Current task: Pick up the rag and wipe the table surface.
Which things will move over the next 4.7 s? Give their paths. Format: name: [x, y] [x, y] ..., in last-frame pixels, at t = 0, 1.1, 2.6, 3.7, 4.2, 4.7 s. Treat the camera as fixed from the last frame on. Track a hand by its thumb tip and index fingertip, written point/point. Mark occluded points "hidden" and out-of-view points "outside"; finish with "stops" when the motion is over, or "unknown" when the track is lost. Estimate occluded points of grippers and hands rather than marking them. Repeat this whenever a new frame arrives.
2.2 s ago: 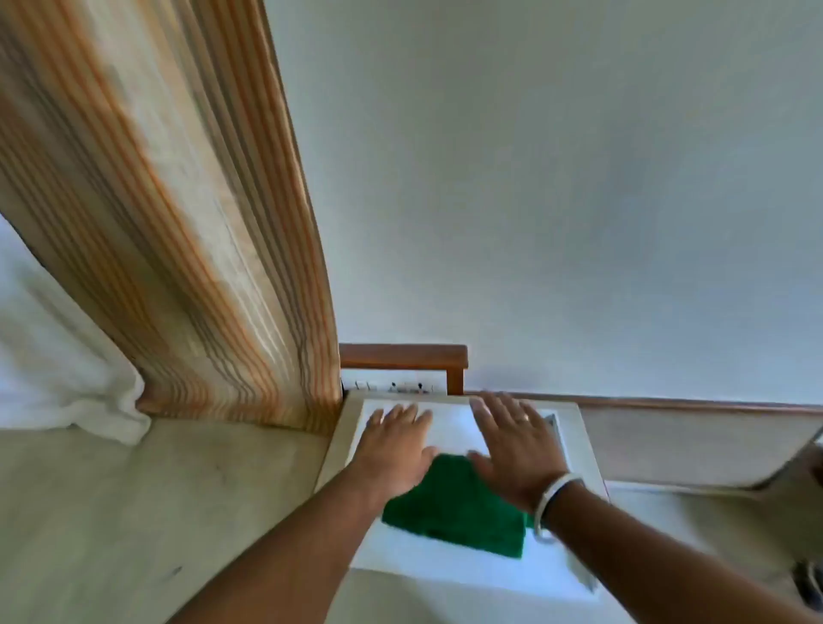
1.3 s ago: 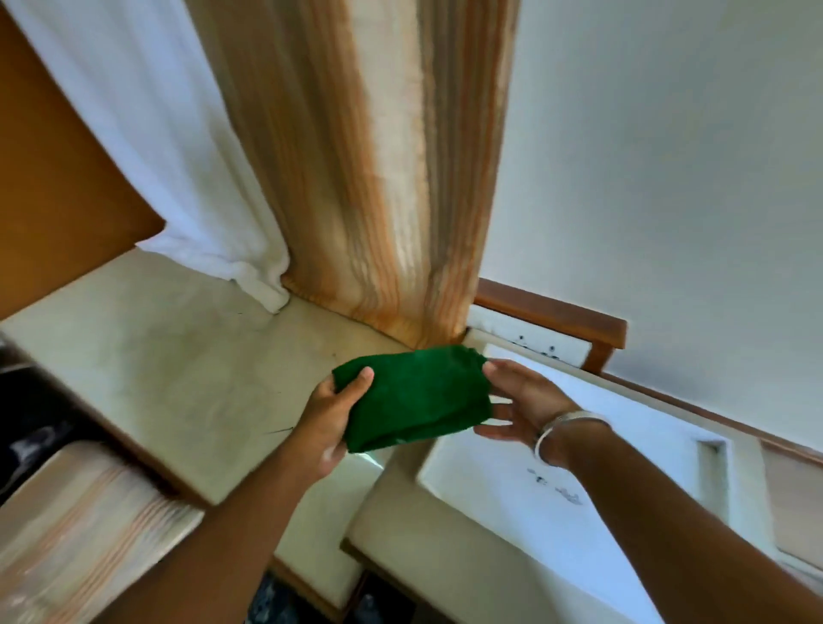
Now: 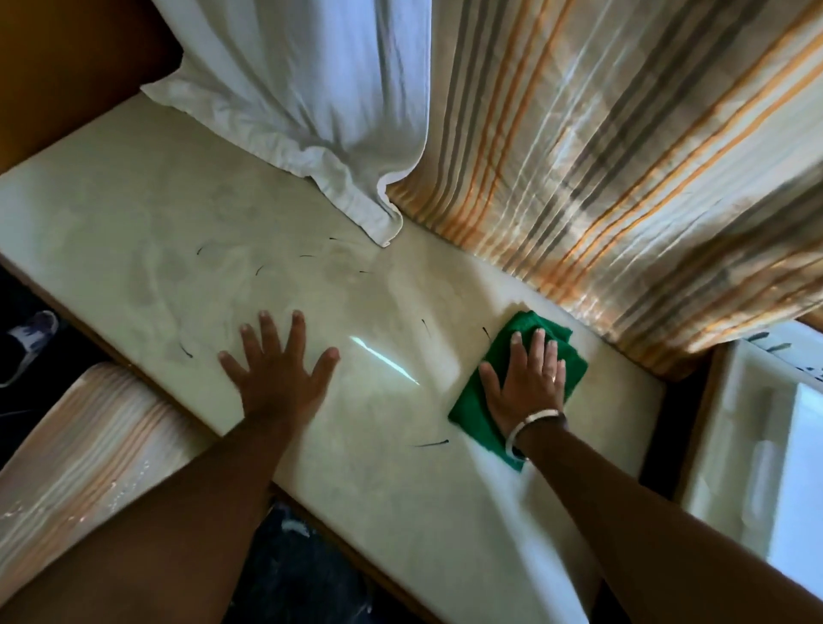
green rag: [517, 386] [467, 321] [371, 293] [219, 341] [257, 321] [199, 283]
left hand: [327, 350]/[294, 319] [322, 346]/[292, 313] [167, 257]/[154, 238] [154, 250]/[151, 234] [150, 247]/[149, 230] [100, 236]/[91, 228]
right hand: [486, 361]/[519, 333] [444, 315]/[438, 277] [359, 285]/[377, 250] [209, 365]/[191, 326] [247, 334]/[237, 317] [190, 289]/[170, 261]

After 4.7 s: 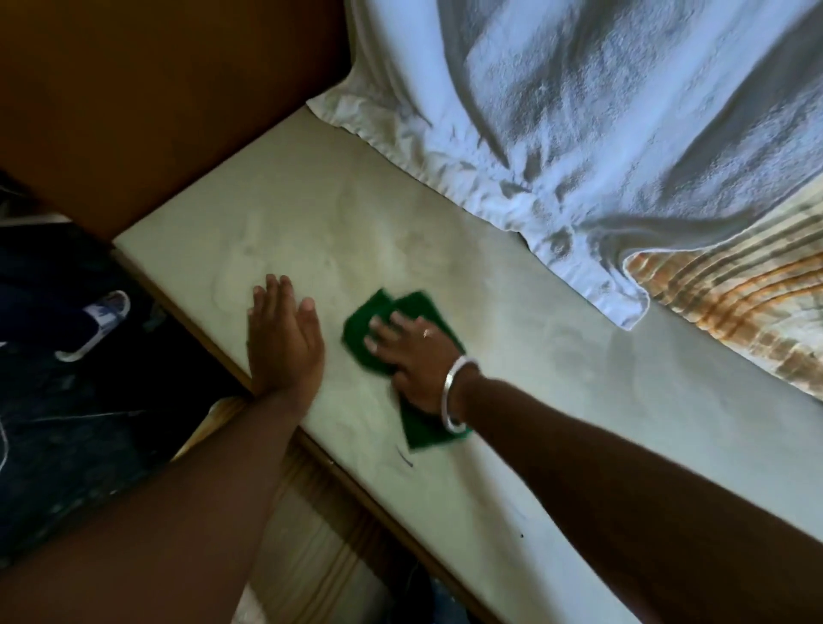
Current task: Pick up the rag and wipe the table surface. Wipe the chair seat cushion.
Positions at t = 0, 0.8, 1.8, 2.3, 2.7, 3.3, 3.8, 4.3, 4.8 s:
green rag: [405, 364] [523, 489] [472, 544] outside [711, 455] [555, 564] outside [197, 531] [202, 545]
left hand: [304, 305]/[280, 285] [301, 320]/[278, 287] [421, 376]/[402, 328] [422, 374]/[401, 331] [426, 374]/[401, 329] [548, 510]/[481, 463] [247, 612]/[261, 584] [122, 557]/[112, 543] [125, 555]/[114, 531]
right hand: [394, 371]/[368, 332] [521, 495]/[483, 488] outside/[425, 540] outside/[655, 578] [684, 478]/[663, 407] [590, 623]/[620, 567] outside/[363, 608] [211, 531]/[208, 501] [191, 576]/[176, 554]

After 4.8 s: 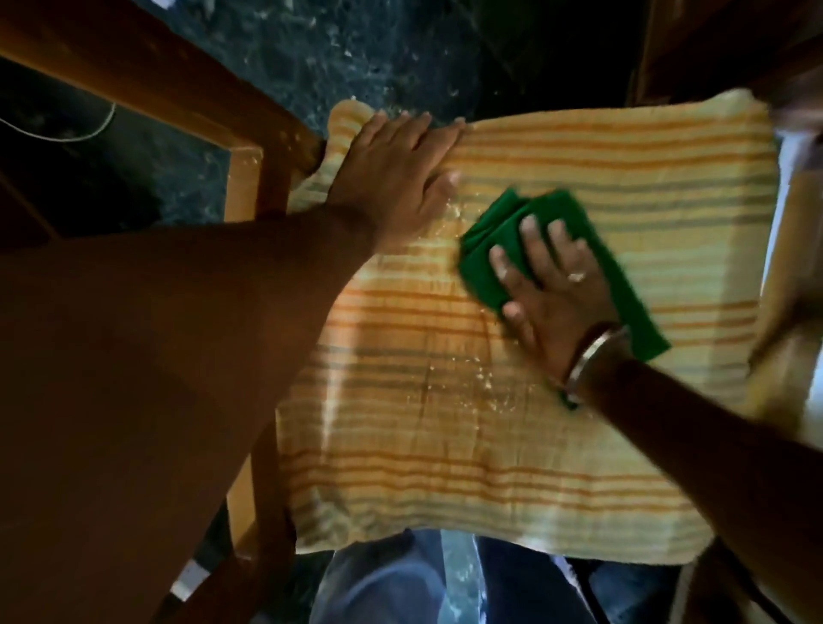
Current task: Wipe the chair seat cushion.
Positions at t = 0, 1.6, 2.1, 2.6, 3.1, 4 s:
green rag: [556, 283] hidden [648, 367] [392, 463] [407, 242] [562, 198]
left hand: [449, 173]/[448, 120] [449, 219]/[440, 147] [439, 234]/[420, 155] [388, 243]/[380, 189] [367, 351]/[316, 301] [364, 351]/[319, 299]

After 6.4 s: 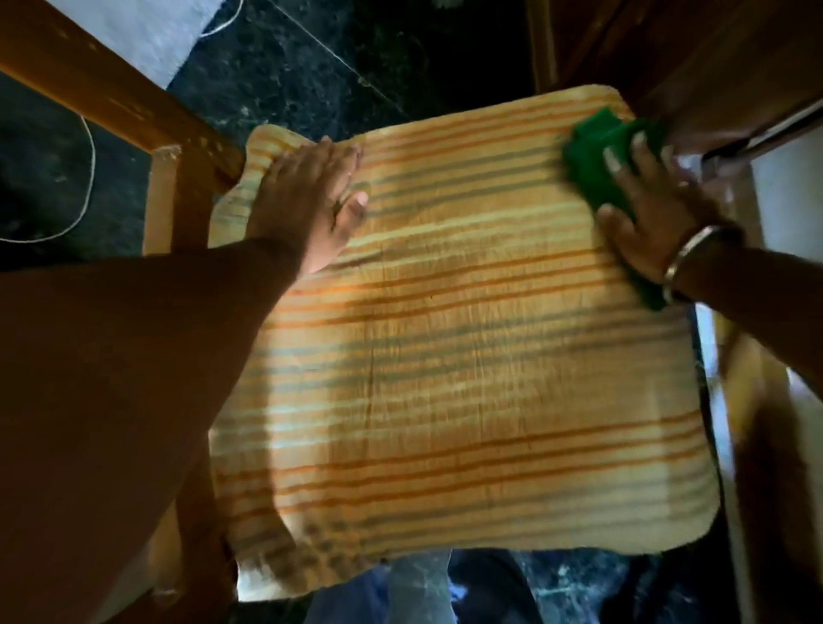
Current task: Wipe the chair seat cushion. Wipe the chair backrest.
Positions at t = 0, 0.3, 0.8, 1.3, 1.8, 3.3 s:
green rag: [624, 199] [453, 434] [473, 452] hidden hidden hidden
left hand: [358, 197]/[348, 149] [357, 197]/[343, 147] [440, 431]/[415, 434] unknown
right hand: [638, 176]/[644, 125] [422, 508]/[391, 438] [511, 457]/[530, 474] unknown

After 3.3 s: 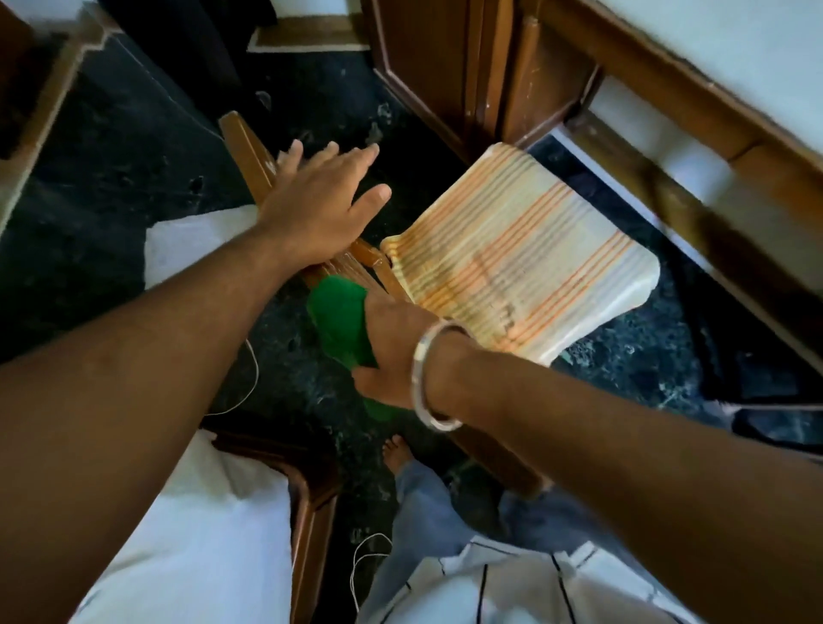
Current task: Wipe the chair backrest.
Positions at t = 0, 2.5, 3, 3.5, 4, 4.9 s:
green rag: [350, 335] hidden [303, 256] [308, 253] [267, 193] [232, 151]
left hand: [382, 187]/[370, 145] [305, 88]/[321, 79] [299, 86]/[317, 74] [307, 235]/[306, 240] [283, 172]/[284, 194] [290, 149]/[262, 150]

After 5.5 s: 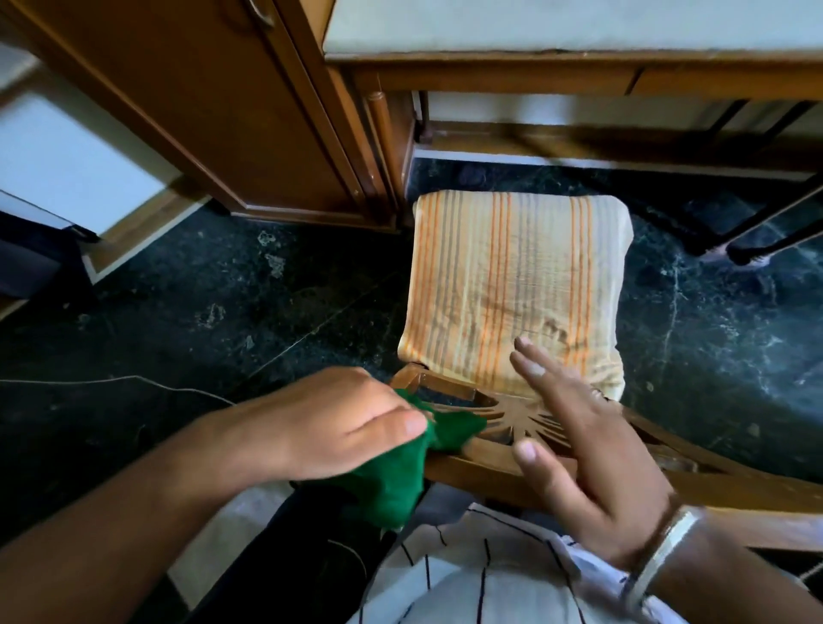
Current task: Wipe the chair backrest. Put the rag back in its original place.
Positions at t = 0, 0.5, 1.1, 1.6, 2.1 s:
green rag: [392, 457] [674, 435] outside outside outside
left hand: [426, 413]/[373, 442] [750, 442]/[625, 406] outside outside outside
right hand: [511, 439]/[508, 351] [722, 430]/[728, 412] outside outside outside

